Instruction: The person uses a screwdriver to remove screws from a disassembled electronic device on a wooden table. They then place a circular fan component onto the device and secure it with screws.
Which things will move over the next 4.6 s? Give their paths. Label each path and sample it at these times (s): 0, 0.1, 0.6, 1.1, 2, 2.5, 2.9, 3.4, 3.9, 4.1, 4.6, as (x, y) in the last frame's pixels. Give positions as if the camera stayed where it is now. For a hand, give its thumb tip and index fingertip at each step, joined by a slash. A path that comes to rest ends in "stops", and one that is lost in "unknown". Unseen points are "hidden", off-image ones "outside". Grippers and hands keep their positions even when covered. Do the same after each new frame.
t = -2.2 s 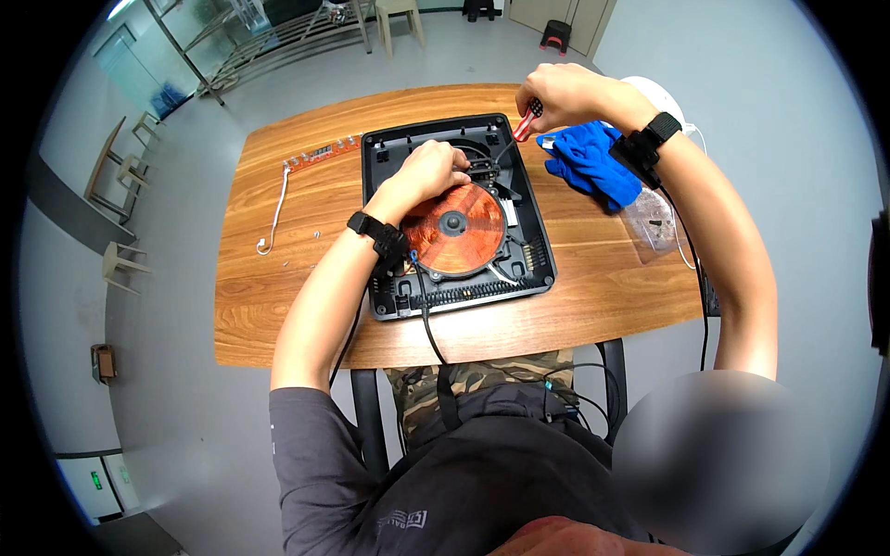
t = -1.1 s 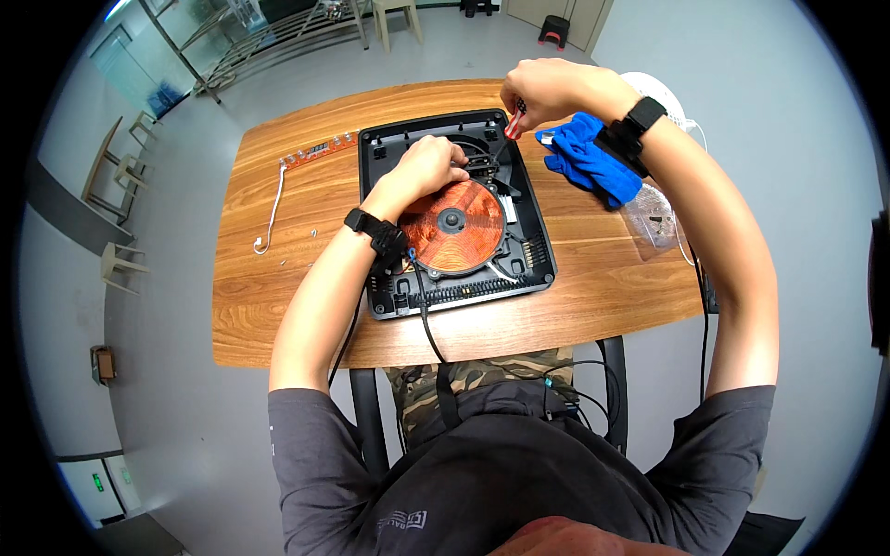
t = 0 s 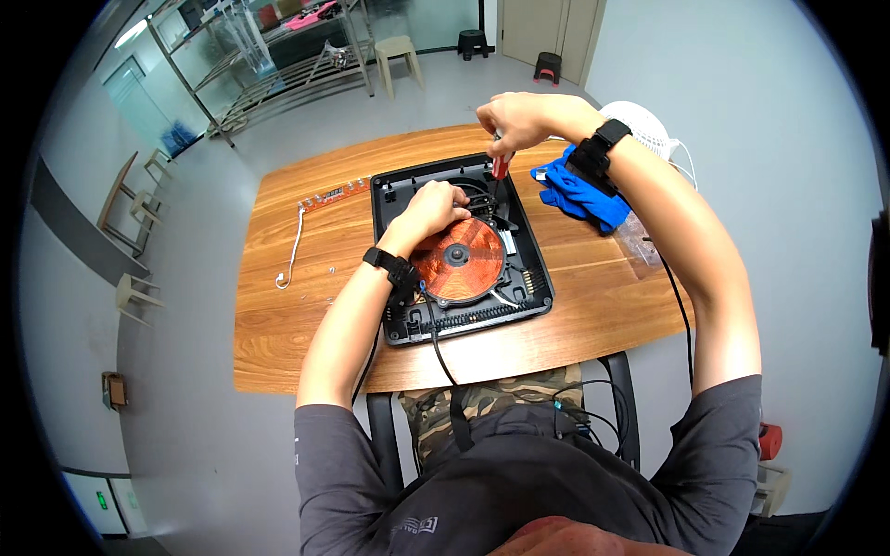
red and black handled screwdriver: (499, 165) (501, 166) (501, 166) (488, 151) (399, 191) (403, 200) (420, 193) (446, 173) (494, 165) (499, 164) (503, 159)
small silver screw: hidden hidden hidden hidden hidden hidden hidden hidden (460, 205) (464, 200) (472, 186)
left hand: (465, 215)/(462, 202) (465, 216)/(461, 202) (463, 217)/(460, 203) (463, 207)/(458, 187) (326, 270)/(324, 265) (328, 278)/(325, 274) (334, 263)/(333, 256) (351, 225)/(350, 223) (462, 200)/(459, 197) (468, 199)/(466, 198) (472, 192)/(469, 191)
right hand: (490, 151)/(499, 131) (496, 152)/(500, 135) (501, 159)/(504, 141) (487, 140)/(494, 123) (394, 178)/(405, 158) (398, 189)/(407, 167) (415, 181)/(426, 161) (444, 160)/(455, 142) (495, 153)/(504, 136) (503, 153)/(512, 136) (508, 148)/(516, 130)

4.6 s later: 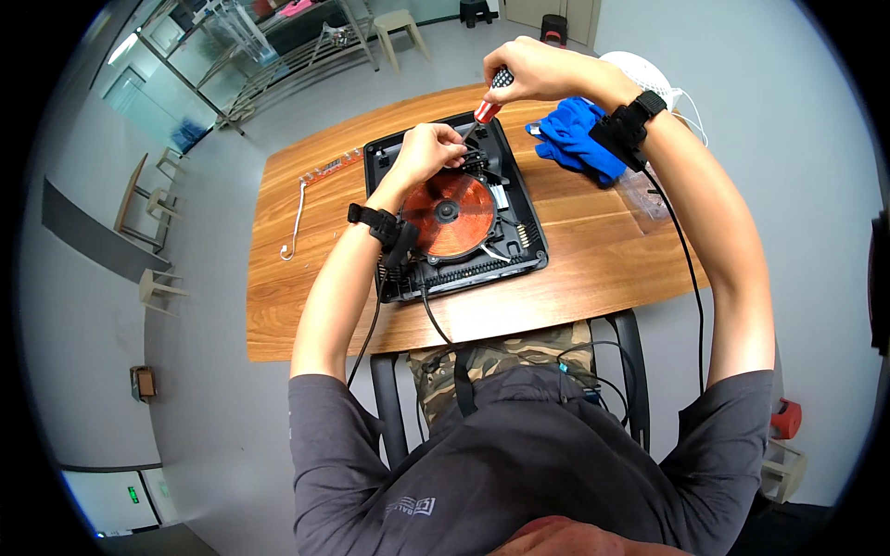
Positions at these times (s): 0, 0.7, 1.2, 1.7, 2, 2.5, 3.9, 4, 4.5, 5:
left hand: (464, 150)/(461, 149) (469, 150)/(468, 148) (466, 141)/(469, 144) (464, 141)/(469, 146) (461, 141)/(467, 145) (467, 152)/(468, 150) (481, 155)/(483, 149) (480, 155)/(484, 149) (481, 155)/(484, 149) (463, 161)/(467, 152)

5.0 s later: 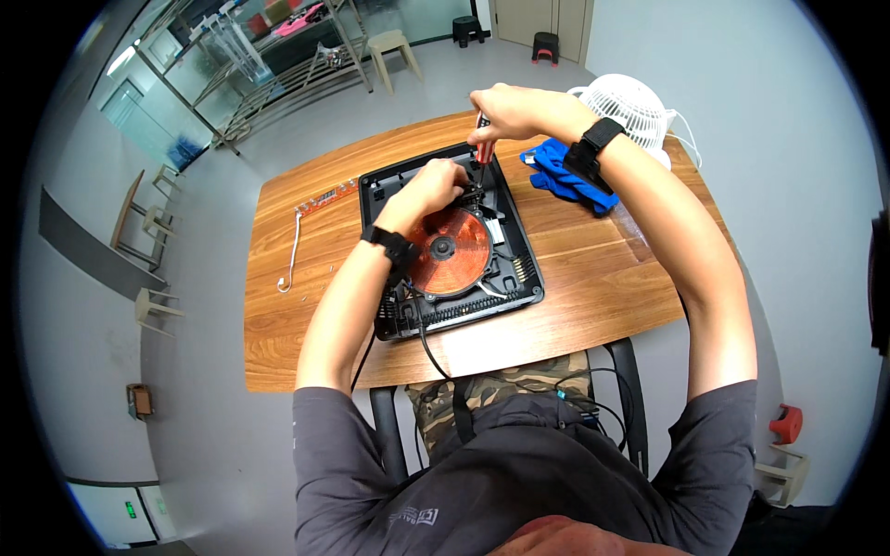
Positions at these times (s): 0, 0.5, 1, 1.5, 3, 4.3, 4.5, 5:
left hand: (458, 192)/(461, 183) (437, 210)/(439, 195) stops
right hand: (475, 138)/(486, 111) (454, 133)/(476, 119) (459, 128)/(480, 117) (462, 131)/(465, 114) (454, 131)/(492, 114) (454, 127)/(479, 130) (472, 141)/(468, 115) (469, 134)/(466, 116)

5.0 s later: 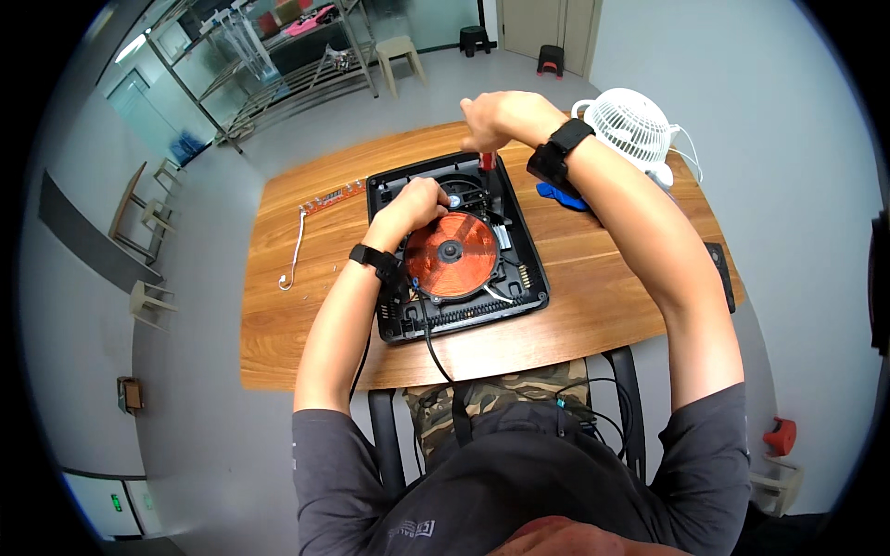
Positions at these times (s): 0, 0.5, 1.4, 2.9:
left hand: (444, 214)/(447, 202) (445, 214)/(449, 203) (446, 214)/(448, 202) (313, 264)/(313, 254)
right hand: (483, 140)/(480, 122) (472, 132)/(493, 135) (496, 149)/(482, 124) (482, 138)/(494, 122)

